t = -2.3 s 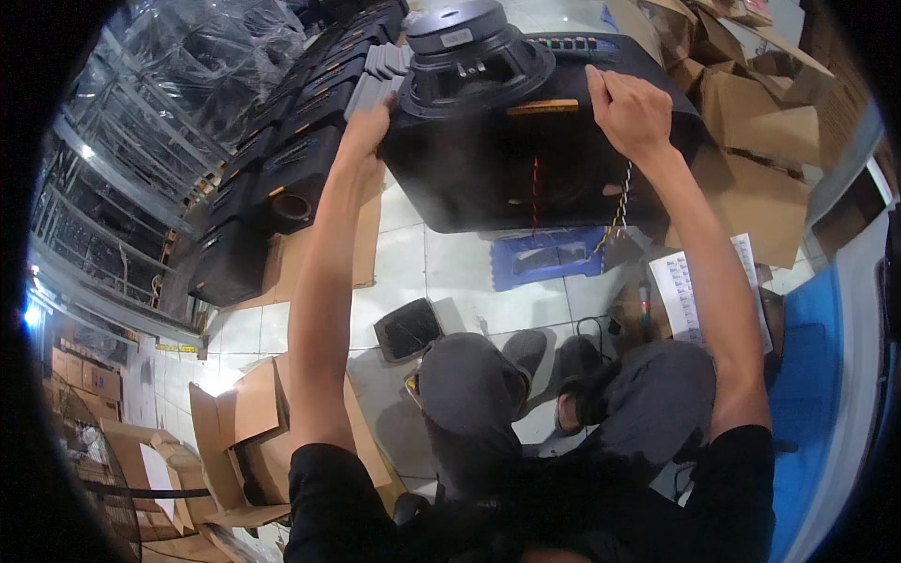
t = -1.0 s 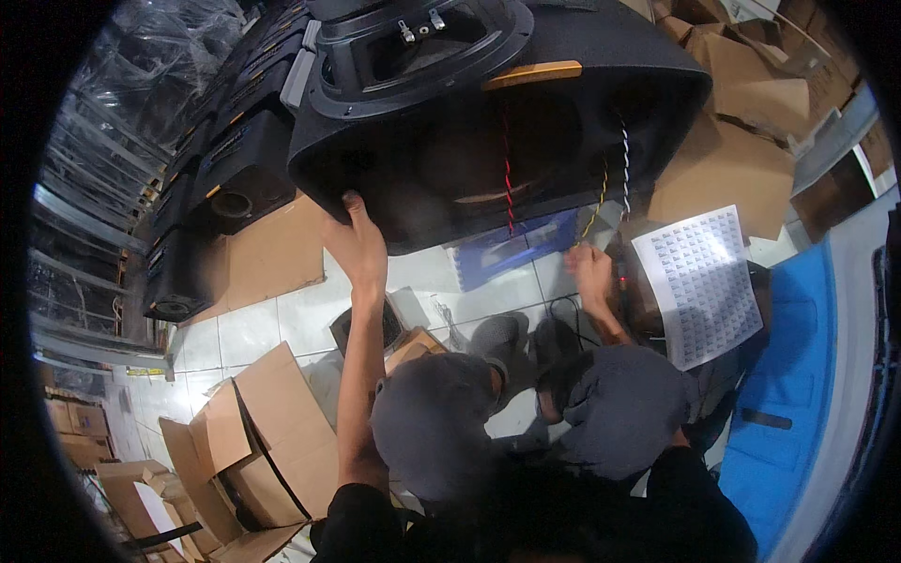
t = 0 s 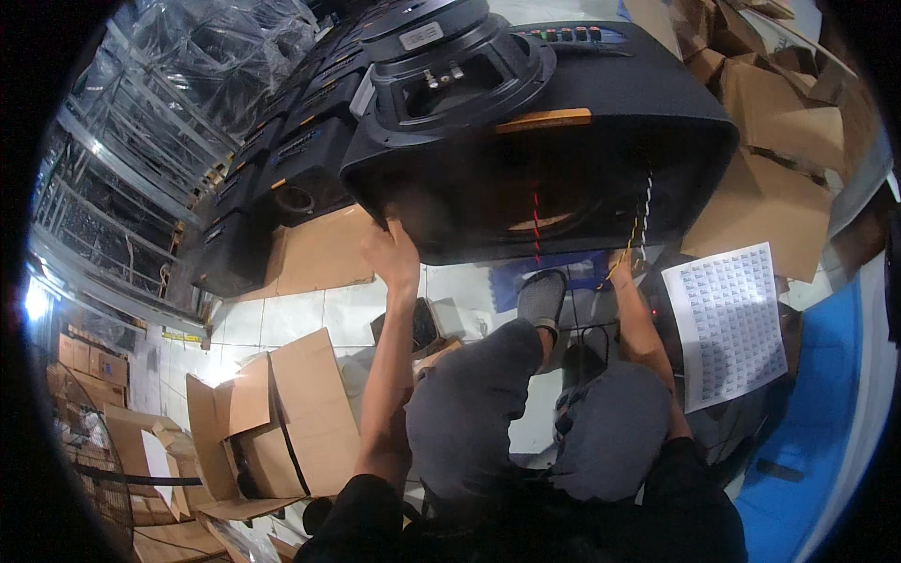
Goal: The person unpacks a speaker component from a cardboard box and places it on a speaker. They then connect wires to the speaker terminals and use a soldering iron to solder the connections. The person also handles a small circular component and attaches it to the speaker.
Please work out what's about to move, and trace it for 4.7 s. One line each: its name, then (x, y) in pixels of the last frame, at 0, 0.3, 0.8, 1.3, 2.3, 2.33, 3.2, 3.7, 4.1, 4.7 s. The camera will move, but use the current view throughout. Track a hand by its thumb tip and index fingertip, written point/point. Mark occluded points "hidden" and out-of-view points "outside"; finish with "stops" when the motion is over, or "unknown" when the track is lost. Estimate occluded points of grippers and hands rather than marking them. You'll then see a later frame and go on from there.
red and black twisted wire: (536, 225) (536, 225) (536, 225) (520, 214) (527, 225) (527, 225) (446, 206) (462, 195) (464, 196) (438, 199)
left hand: (389, 205)/(392, 223) (392, 217)/(392, 230) (394, 220)/(394, 231) (442, 276)/(443, 268) (564, 247)/(572, 253) (563, 245)/(571, 250) (564, 258)/(562, 244) (524, 222)/(525, 223) (538, 228)/(538, 228) (571, 267)/(566, 252)
right hand: (606, 244)/(609, 229) (608, 235)/(606, 228) (623, 240)/(611, 243) (554, 281)/(551, 285) (598, 240)/(591, 238) (596, 238)/(589, 236) (584, 256)/(589, 240) (595, 253)/(591, 248) (613, 262)/(605, 254) (564, 256)/(568, 252)

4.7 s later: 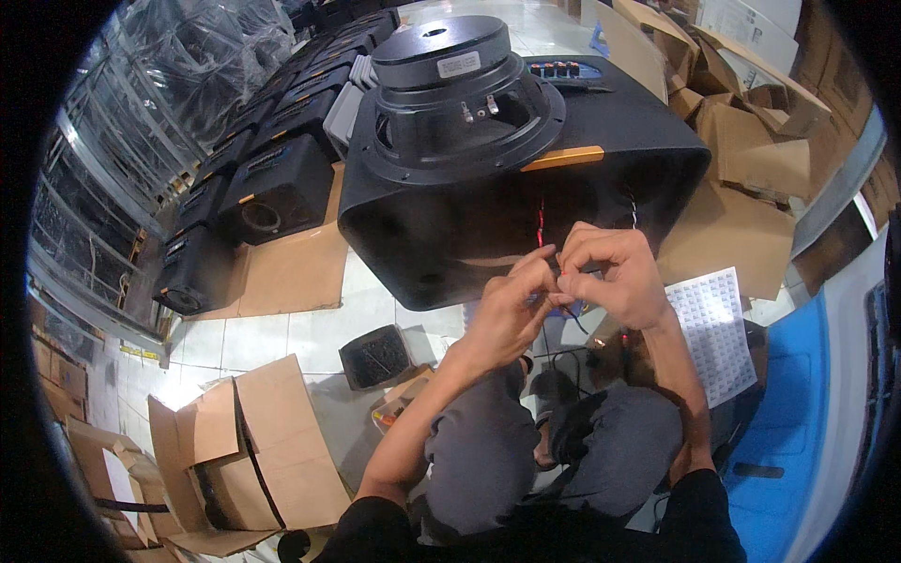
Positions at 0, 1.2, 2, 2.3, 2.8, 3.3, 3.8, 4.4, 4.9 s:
red and black twisted wire: (542, 239) (438, 197) (446, 193) (449, 191) (481, 193) (462, 168) (469, 144) (477, 142) (481, 143)
left hand: (561, 297)/(557, 282) (430, 199)/(451, 187) (439, 203)/(461, 191) (443, 202)/(463, 191) (483, 203)/(493, 202) (480, 169)/(475, 165) (469, 140)/(465, 138) (473, 142)/(474, 146) (476, 144)/(479, 147)
right hand: (561, 287)/(565, 283) (500, 113)/(489, 102) (526, 114)/(512, 91) (527, 112)/(514, 82) (537, 271)/(523, 221) (504, 130)/(491, 116) (502, 104)/(497, 95) (513, 146)/(494, 116) (494, 87)/(516, 81)

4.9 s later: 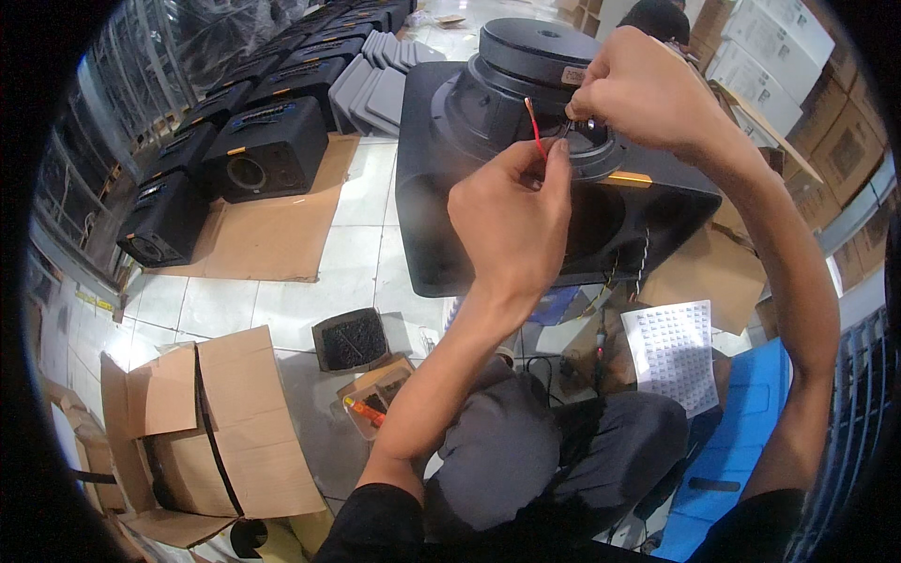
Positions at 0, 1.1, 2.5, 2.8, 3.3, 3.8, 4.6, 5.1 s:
red and black twisted wire: (541, 145) (543, 145) (548, 147) (542, 149) (539, 148) (565, 157) (579, 146) (578, 136)
left hand: (558, 147)/(552, 150) (558, 150)/(550, 152) (563, 151)/(550, 152) (559, 150)/(549, 152) (558, 155)/(544, 150) (575, 168)/(561, 156) (580, 161)/(570, 141) (576, 157)/(572, 145)
right hand: (585, 102)/(600, 102) (596, 138)/(598, 128) (597, 111)/(607, 111) (582, 104)/(590, 126) (593, 126)/(586, 111) (584, 127)/(578, 113) (606, 130)/(590, 122) (596, 112)/(587, 104)

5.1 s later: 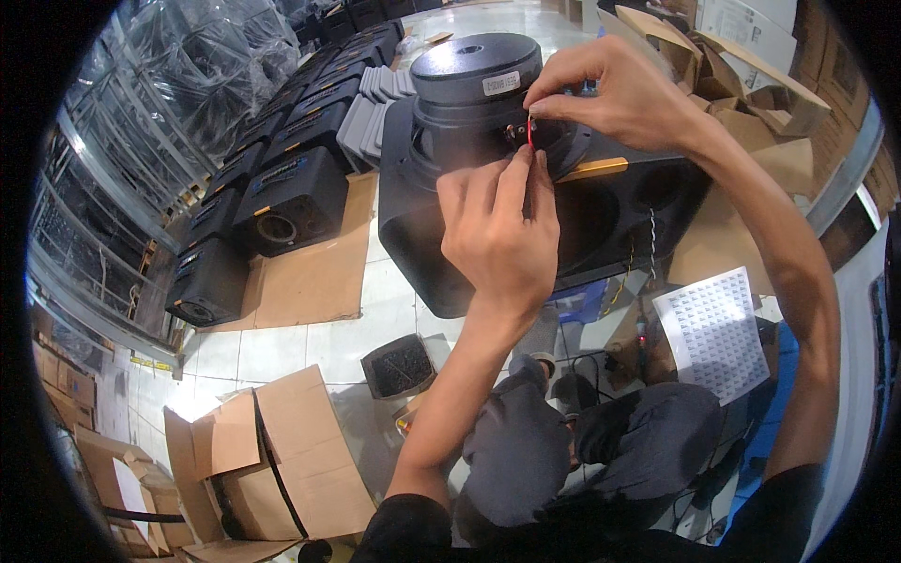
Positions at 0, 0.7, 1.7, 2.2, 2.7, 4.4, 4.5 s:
red and black twisted wire: (531, 141) (536, 145) (545, 137) (556, 135) (550, 135) (555, 175) (555, 175)
left hand: (535, 162)/(526, 152) (541, 170)/(534, 163) (550, 173)/(541, 159) (549, 174)/(540, 157) (547, 174)/(538, 160) (438, 410)/(436, 403) (443, 415)/(442, 408)
right hand: (540, 112)/(534, 104) (555, 135)/(558, 122) (574, 133)/(558, 121) (553, 112)/(567, 115) (548, 109)/(545, 133) (654, 375)/(652, 373) (653, 371)/(652, 369)

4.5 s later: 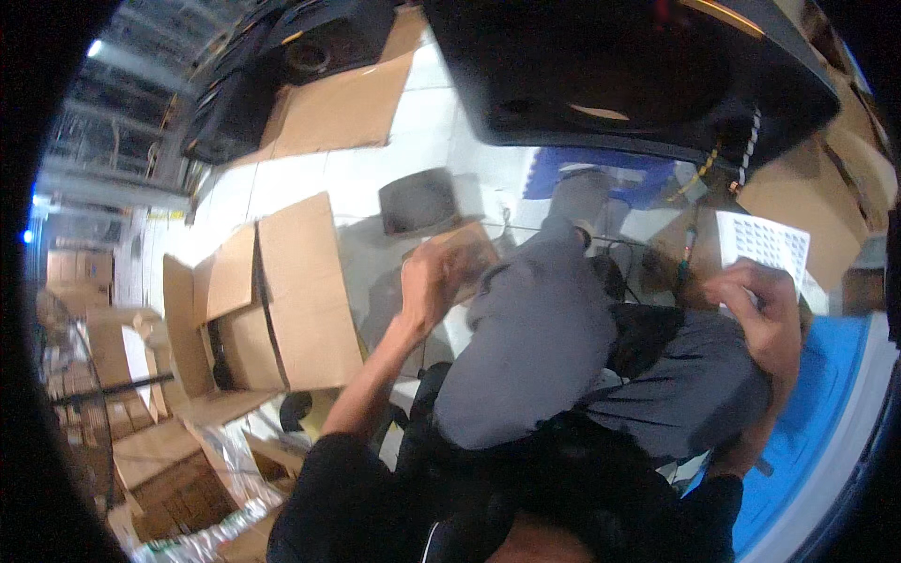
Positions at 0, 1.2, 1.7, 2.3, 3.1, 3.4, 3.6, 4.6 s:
open cardboard box: (256, 310) (262, 331) (254, 335) (271, 353) (264, 357) (252, 354) (250, 356) (278, 350)
small round tweeter driver: hidden hidden hidden hidden (222, 340) (222, 340) (222, 340) (243, 340)
left hand: (458, 263)/(459, 254) (243, 278)/(252, 289) (297, 292)/(287, 303) (328, 329)/(318, 334) (251, 314)/(254, 316) (227, 250)/(225, 260) (237, 240)/(226, 248) (246, 329)/(244, 342)
right hand: (717, 288)/(714, 284) (731, 247)/(726, 267) (734, 251)/(729, 272) (731, 254)/(725, 272) (735, 256)/(728, 273) (735, 255)/(729, 274) (735, 250)/(732, 270) (723, 265)/(711, 280)

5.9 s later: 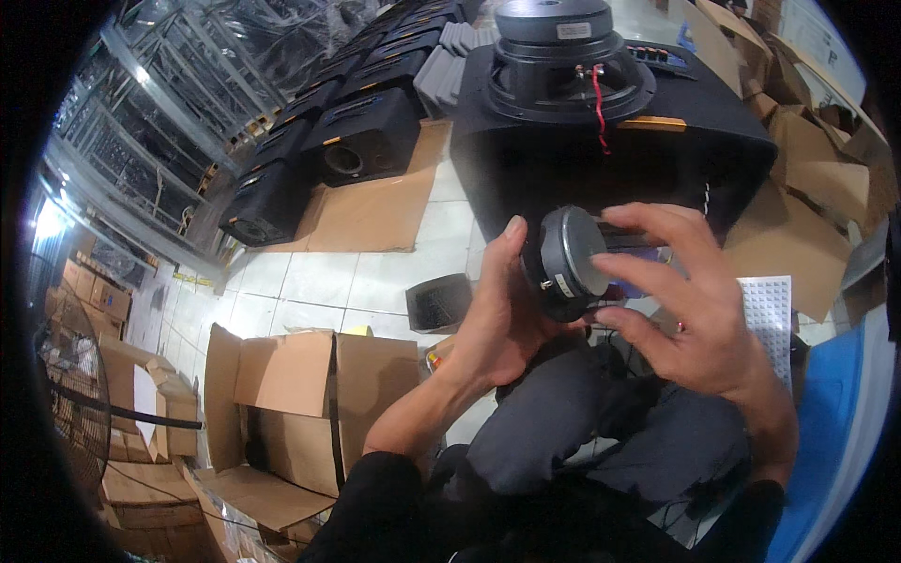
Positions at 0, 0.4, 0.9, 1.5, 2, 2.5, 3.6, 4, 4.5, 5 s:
small round tweeter driver: (566, 263) (572, 260) (569, 259) (552, 258) (527, 271) (532, 267) (723, 92) stops
white and black twisted wire: (705, 200) (705, 200) (705, 200) (705, 200) (705, 200) (705, 200) (708, 197) (706, 209) (695, 215) (702, 225)
left hand: (509, 212)/(582, 234) (536, 237)/(561, 228) (548, 256)/(538, 224) (485, 230)/(564, 237) (472, 242)/(559, 246) (456, 243)/(560, 240) (711, 215)/(706, 230) (690, 214)/(688, 215) (681, 223)/(684, 215) (697, 245)/(709, 237)
right hand: (611, 315)/(610, 257) (593, 299)/(594, 283) (590, 302)/(601, 297) (625, 270)/(622, 248) (598, 277)/(596, 255) (588, 288)/(599, 227) (751, 123)/(709, 79) (749, 107)/(725, 53) (694, 258)/(690, 254) (714, 262)/(708, 262)

